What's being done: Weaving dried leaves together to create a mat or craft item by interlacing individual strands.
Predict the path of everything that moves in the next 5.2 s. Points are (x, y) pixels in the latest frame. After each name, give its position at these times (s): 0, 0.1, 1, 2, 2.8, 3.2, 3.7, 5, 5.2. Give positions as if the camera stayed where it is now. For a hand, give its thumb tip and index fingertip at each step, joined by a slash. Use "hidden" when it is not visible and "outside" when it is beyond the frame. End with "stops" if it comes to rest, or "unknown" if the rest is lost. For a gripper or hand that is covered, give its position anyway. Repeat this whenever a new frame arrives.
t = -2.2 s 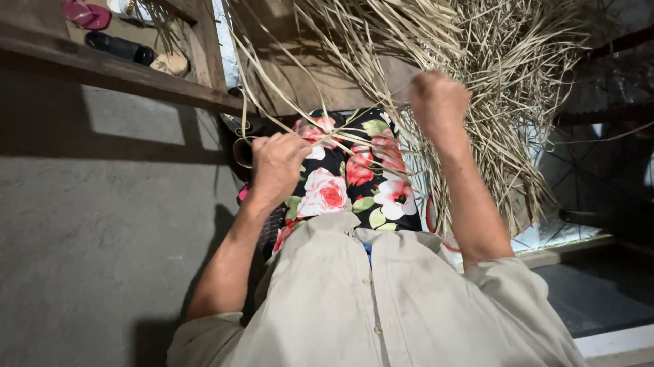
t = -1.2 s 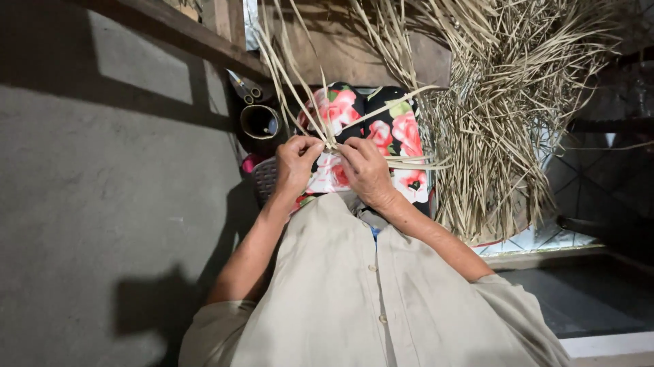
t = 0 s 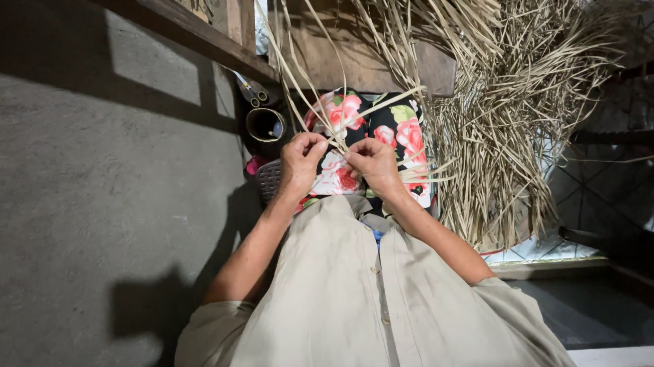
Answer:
right hand: (346, 155)/(349, 152) (345, 153)/(348, 151) (348, 155)/(348, 154) (346, 160)/(349, 163) (330, 143)/(331, 136) (336, 160)/(337, 157) (346, 158)/(348, 154) (350, 135)/(353, 130) (340, 140)/(347, 138)

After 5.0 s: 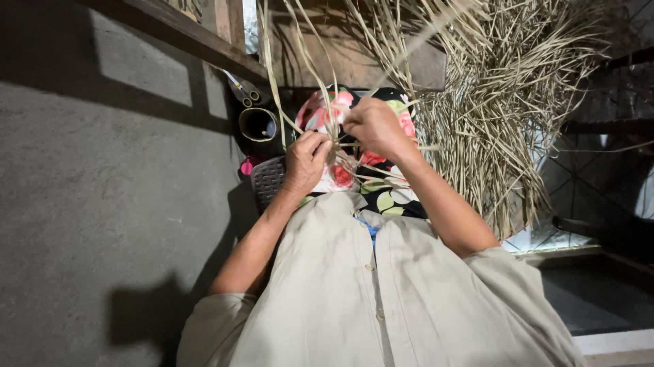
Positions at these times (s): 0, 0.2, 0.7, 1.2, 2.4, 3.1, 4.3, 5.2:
left hand: (330, 142)/(330, 142) (328, 140)/(329, 142) (328, 143)/(328, 143) (334, 145)/(328, 147) (330, 150)/(327, 148) (324, 137)/(323, 144) (329, 146)/(329, 145) (339, 157)/(314, 148)
right hand: (344, 130)/(346, 125) (334, 136)/(341, 134) (327, 139)/(331, 135) (334, 161)/(339, 153) (337, 141)/(354, 137) (340, 155)/(340, 151) (368, 148)/(373, 141) (350, 162)/(352, 161)

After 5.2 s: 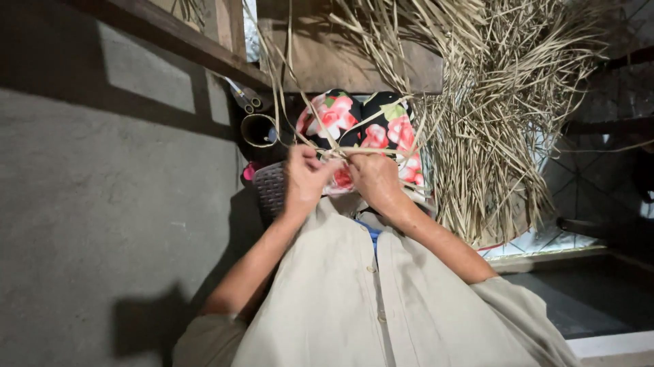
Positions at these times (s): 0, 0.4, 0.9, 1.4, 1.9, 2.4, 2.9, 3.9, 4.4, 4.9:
partly woven bunch of dried leaves: (336, 154) (351, 155) (349, 160) (332, 139) (331, 143) (326, 140) (328, 143) (329, 136) (337, 137) (335, 137)
long dried leaf strand: hidden hidden hidden hidden hidden hidden (407, 107) (443, 112) (413, 118) (352, 136)
left hand: (340, 162)/(315, 153) (346, 122)/(341, 109) (325, 82)/(334, 75) (300, 51)/(238, 35) (337, 143)/(328, 142) (335, 137)/(322, 136) (340, 141)/(325, 138) (339, 142)/(320, 131) (358, 159)/(346, 147) (269, 112)/(274, 121)
right hand: (350, 167)/(353, 165) (364, 163)/(360, 159) (352, 169)/(355, 184) (334, 147)/(340, 166) (337, 156)/(334, 164) (424, 165)/(426, 170) (418, 137)/(419, 135) (487, 146)/(482, 129) (358, 163)/(354, 149) (420, 155)/(417, 151)

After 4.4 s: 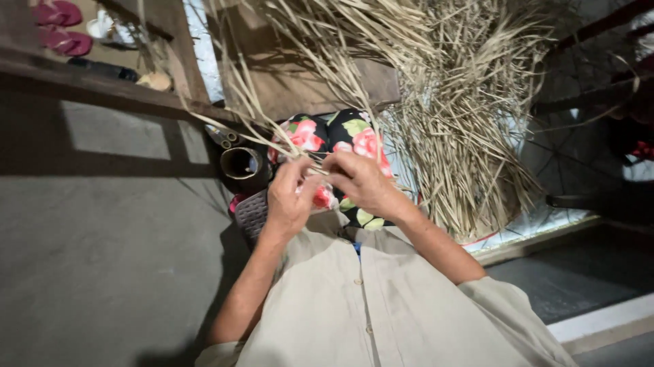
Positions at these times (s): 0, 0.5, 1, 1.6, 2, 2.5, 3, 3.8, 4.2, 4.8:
long dried leaf strand: (368, 127) (317, 154) (342, 127) (325, 137) (344, 143) (345, 133) (316, 139) (329, 119) (332, 122) hidden
left hand: (323, 175)/(310, 166) (231, 146)/(237, 153) (348, 162)/(356, 155) (254, 55)/(255, 59) (244, 52)/(247, 62) (267, 61)/(242, 33) (303, 141)/(303, 142) (292, 162)/(291, 161) (296, 170)/(294, 166) (297, 170)/(296, 168)
right hand: (325, 178)/(319, 166) (387, 160)/(383, 156) (347, 196)/(352, 197) (419, 224)/(423, 230) (462, 239)/(456, 243) (415, 170)/(414, 173) (312, 144)/(309, 140) (317, 175)/(312, 165) (317, 179)/(311, 172) (307, 161)/(305, 158)

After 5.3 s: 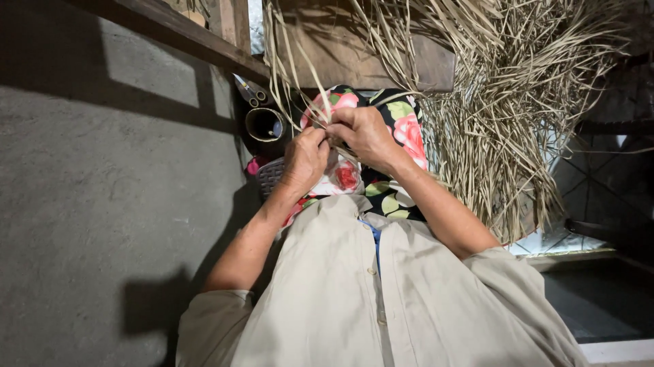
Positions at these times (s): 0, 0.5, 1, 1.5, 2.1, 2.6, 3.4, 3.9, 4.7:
left hand: (326, 142)/(325, 144) (331, 140)/(332, 141) (334, 140)/(334, 139) (339, 143)/(337, 144) (328, 142)/(335, 140) (330, 140)/(332, 139) (343, 141)/(341, 137) (346, 141)/(342, 131) (346, 141)/(340, 141)
right hand: (329, 131)/(329, 131) (335, 151)/(338, 147) (345, 152)/(348, 149) (343, 133)/(339, 131) (337, 133)/(333, 127) (335, 148)/(339, 139) (354, 136)/(357, 133) (334, 120)/(335, 120) (372, 134)/(404, 111)

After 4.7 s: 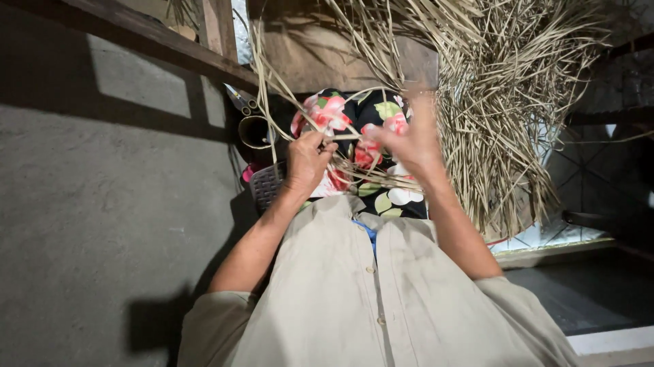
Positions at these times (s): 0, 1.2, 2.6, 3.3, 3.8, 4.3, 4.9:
partly woven bunch of dried leaves: (330, 149) (330, 151) (334, 147) (327, 135) (320, 135) (316, 135) (316, 137)
left hand: (334, 145)/(329, 145) (280, 79)/(280, 84) (329, 153)/(319, 151) (274, 6)/outside (310, 128)/(309, 129) (322, 135)/(306, 131) (325, 140)/(307, 134)
right hand: (357, 136)/(388, 112) (339, 166)/(332, 157) (336, 163)/(342, 166) (346, 149)/(348, 150) (339, 147)/(340, 148) (397, 159)/(398, 168) (396, 80)/(397, 76)

